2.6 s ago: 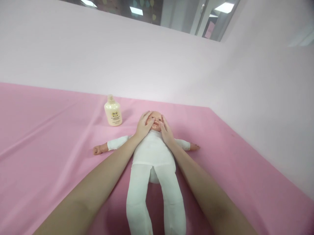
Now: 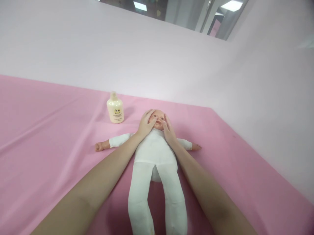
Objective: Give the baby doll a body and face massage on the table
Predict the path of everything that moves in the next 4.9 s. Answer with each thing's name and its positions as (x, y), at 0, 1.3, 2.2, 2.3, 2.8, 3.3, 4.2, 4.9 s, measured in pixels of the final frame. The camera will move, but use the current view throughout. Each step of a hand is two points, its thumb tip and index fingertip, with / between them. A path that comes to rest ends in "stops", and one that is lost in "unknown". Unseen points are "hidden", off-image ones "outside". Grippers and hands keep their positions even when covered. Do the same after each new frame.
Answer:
left hand: (156, 117)/(156, 110) (150, 114)/(155, 110) stops

